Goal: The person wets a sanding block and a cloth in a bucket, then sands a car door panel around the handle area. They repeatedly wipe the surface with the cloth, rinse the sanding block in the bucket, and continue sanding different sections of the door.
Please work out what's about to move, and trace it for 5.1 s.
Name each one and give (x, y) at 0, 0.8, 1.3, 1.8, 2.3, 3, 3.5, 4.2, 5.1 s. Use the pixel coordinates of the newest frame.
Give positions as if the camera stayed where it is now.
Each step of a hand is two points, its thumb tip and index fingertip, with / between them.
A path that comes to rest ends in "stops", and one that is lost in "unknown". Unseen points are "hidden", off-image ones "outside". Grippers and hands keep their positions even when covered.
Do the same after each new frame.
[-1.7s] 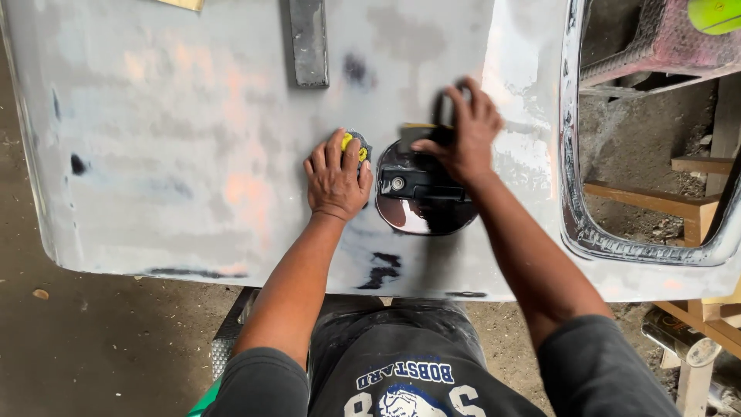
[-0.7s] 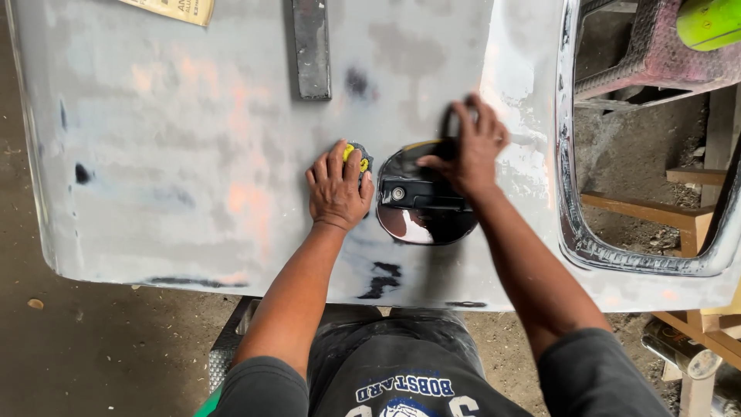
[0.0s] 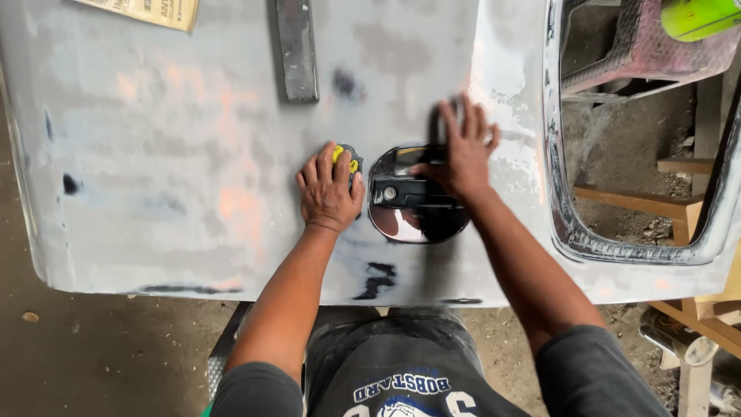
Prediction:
yellow and grey cloth: (345, 161) (346, 161) (345, 161) (346, 161) (347, 161) (345, 160) (346, 160) (347, 160) (464, 159)
dark folded sandpaper pad: (431, 158) (432, 156) (430, 150) (435, 142) (438, 144) (400, 143) (398, 139) (422, 152) (505, 184)
left hand: (358, 177)/(346, 153) (359, 176)/(347, 152) (363, 176)/(346, 148) (363, 175)/(347, 149) (364, 176)/(347, 150) (362, 176)/(346, 150) (363, 176)/(347, 150) (364, 177)/(346, 149) (471, 174)/(468, 160)
right hand: (412, 171)/(448, 98) (409, 169)/(459, 105) (413, 162)/(467, 103) (420, 152)/(476, 95) (430, 156)/(483, 97) (388, 155)/(433, 93) (389, 153)/(438, 93) (409, 168)/(453, 104) (502, 189)/(520, 187)

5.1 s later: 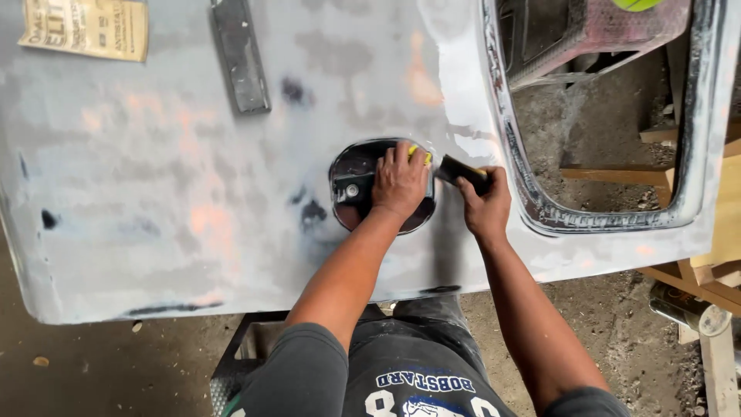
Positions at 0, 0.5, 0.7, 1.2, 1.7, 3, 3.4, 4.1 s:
yellow and grey cloth: (418, 155) (335, 184) (315, 213) (300, 246) stops
dark folded sandpaper pad: (462, 175) (449, 207) (442, 219) (410, 228) (415, 230) (346, 236) (411, 230) (347, 241)
left hand: (427, 168)/(422, 155) (341, 202)/(340, 180) (326, 231)/(320, 208) (315, 264)/(300, 237) (316, 262)/(301, 237) stops
right hand: (460, 180)/(477, 175) (447, 213)/(461, 207) (442, 227)/(462, 207) (380, 266)/(401, 220) (383, 264)/(408, 218) (324, 268)/(344, 226) (389, 252)/(410, 217) (321, 276)/(349, 228)

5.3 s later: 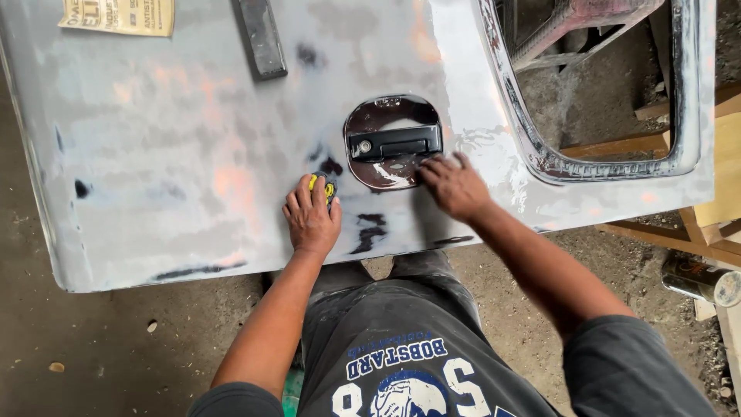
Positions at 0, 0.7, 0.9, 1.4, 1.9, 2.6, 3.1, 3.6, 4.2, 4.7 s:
yellow and grey cloth: (321, 188) (324, 187) (321, 188) (323, 187) (321, 186) (323, 187) (322, 187) (324, 188) (346, 173) (468, 155)
dark folded sandpaper pad: (428, 173) (384, 187) (365, 185) (367, 187) (363, 181) (414, 176) (420, 178) (427, 169) (442, 174) (497, 177)
left hand: (336, 202)/(321, 178) (337, 201)/(322, 178) (335, 202)/(321, 178) (336, 201)/(322, 178) (335, 199)/(321, 177) (335, 202)/(323, 179) (335, 201)/(322, 179) (336, 201)/(324, 179) (356, 189)/(351, 165) (479, 172)/(478, 150)
right hand: (430, 186)/(418, 167) (377, 197)/(377, 170) (373, 193)/(365, 166) (363, 199)/(359, 178) (361, 193)/(364, 170) (408, 193)/(399, 170) (408, 196)/(407, 175) (425, 185)/(412, 165) (442, 192)/(440, 173) (491, 198)/(486, 175)

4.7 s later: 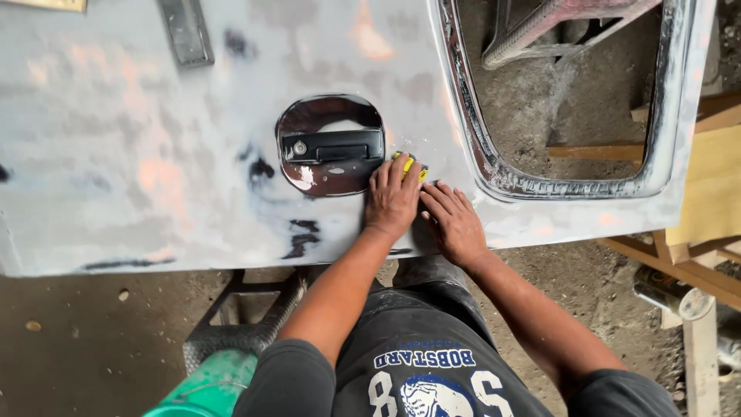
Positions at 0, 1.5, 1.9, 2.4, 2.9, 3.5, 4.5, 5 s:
yellow and grey cloth: (408, 167) (243, 215) (258, 218) (413, 224) (329, 228) (277, 308) outside outside
dark folded sandpaper pad: (433, 195) (339, 228) (334, 219) (497, 236) (465, 232) (314, 309) outside outside
left hand: (418, 186)/(417, 163) (260, 239)/(233, 219) (286, 241)/(249, 223) (415, 253)/(429, 225) (334, 259)/(335, 235) (257, 343)/(245, 330) outside outside
right hand: (424, 217)/(422, 191) (330, 255)/(328, 219) (313, 265)/(327, 212) (482, 259)/(492, 229) (460, 252)/(458, 226) (316, 303)/(303, 294) outside outside

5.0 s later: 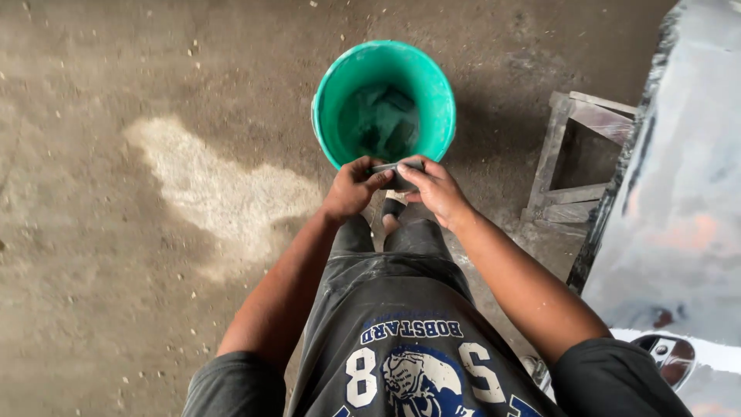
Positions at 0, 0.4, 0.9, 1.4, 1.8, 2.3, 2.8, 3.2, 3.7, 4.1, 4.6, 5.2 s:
dark folded sandpaper pad: (395, 174) (388, 151) (376, 150) (373, 154) (380, 158) (386, 162) (388, 159) (404, 155) (391, 162) (392, 164) (396, 171) (392, 176)
left hand: (387, 173)/(385, 162) (375, 154)/(379, 165) (372, 160)/(367, 141) (362, 159)/(361, 153) (366, 161)/(364, 163) (370, 156)/(354, 171) (375, 169)/(375, 151) (385, 178)/(389, 153) (384, 154)/(381, 148) (387, 158)/(386, 162) stops
right hand: (404, 166)/(398, 166) (386, 158)/(395, 134) (385, 160)/(400, 126) (376, 155)/(387, 135) (385, 153)/(390, 151) (399, 151)/(398, 150) (398, 157)/(401, 160) (431, 138)/(409, 147) (404, 152)/(402, 154) (407, 149)/(399, 152) (399, 149)/(400, 140) (396, 150)/(396, 150)

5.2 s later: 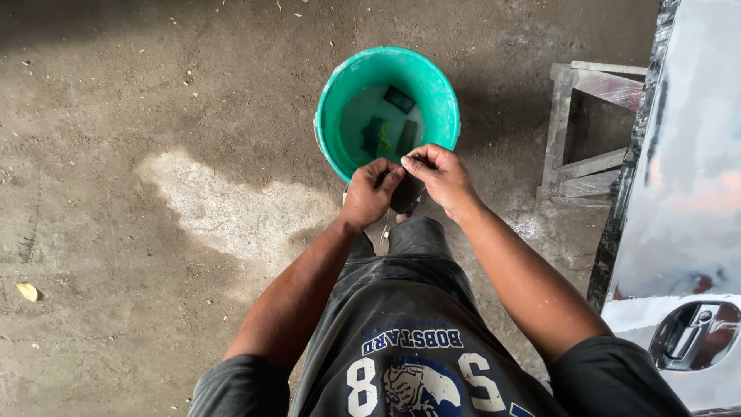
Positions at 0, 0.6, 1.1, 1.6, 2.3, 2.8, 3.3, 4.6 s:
yellow and grey cloth: (377, 137) (377, 137) (377, 137) (377, 137) (377, 132) (379, 142) (406, 153) (375, 127)
dark folded sandpaper pad: (406, 186) (415, 180) (413, 185) (393, 162) (337, 133) (339, 132) (362, 120) (323, 133)
left hand: (402, 171)/(401, 178) (401, 177)/(396, 189) (401, 182)/(386, 196) (392, 162)/(401, 162) (334, 135)/(343, 131) (337, 136)/(344, 131) (359, 123)/(365, 117) (325, 142)/(333, 137)
right hand: (407, 161)/(406, 160) (410, 165)/(416, 159) (422, 165)/(421, 166) (416, 142)/(412, 142) (384, 157)/(379, 144) (383, 148)/(378, 139) (440, 131)/(444, 139) (382, 135)/(385, 119)

